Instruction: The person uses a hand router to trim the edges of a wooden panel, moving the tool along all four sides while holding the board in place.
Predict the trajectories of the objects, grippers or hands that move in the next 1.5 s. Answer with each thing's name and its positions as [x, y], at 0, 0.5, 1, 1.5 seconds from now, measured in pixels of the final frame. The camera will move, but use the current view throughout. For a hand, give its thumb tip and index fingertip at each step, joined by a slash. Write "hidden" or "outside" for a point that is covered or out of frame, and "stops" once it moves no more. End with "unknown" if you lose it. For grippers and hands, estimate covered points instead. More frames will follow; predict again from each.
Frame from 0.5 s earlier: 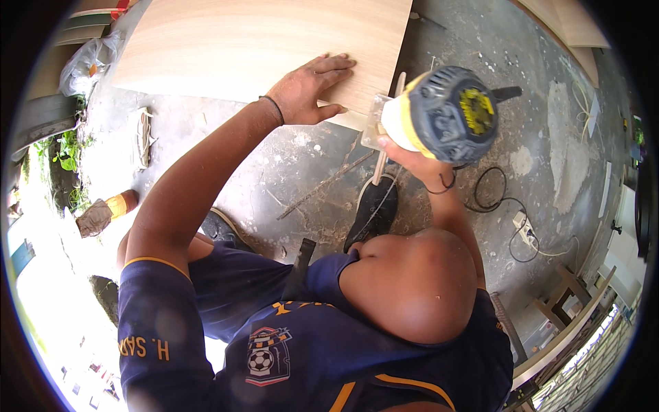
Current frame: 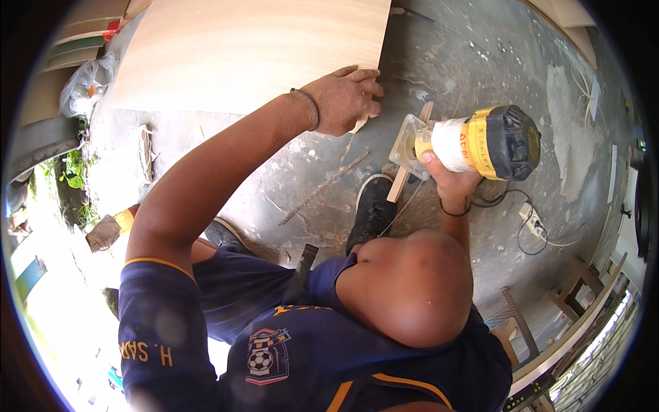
yellow and grey hand router: [476, 144] [485, 145] [500, 145] [494, 138]
left hand: [351, 116]/[369, 112] [484, 172]/[514, 117] [494, 164]/[513, 125] [486, 151]/[506, 122]
right hand: [425, 154]/[453, 121] [426, 149]/[453, 127] [453, 137]/[469, 123] [430, 136]/[450, 117]

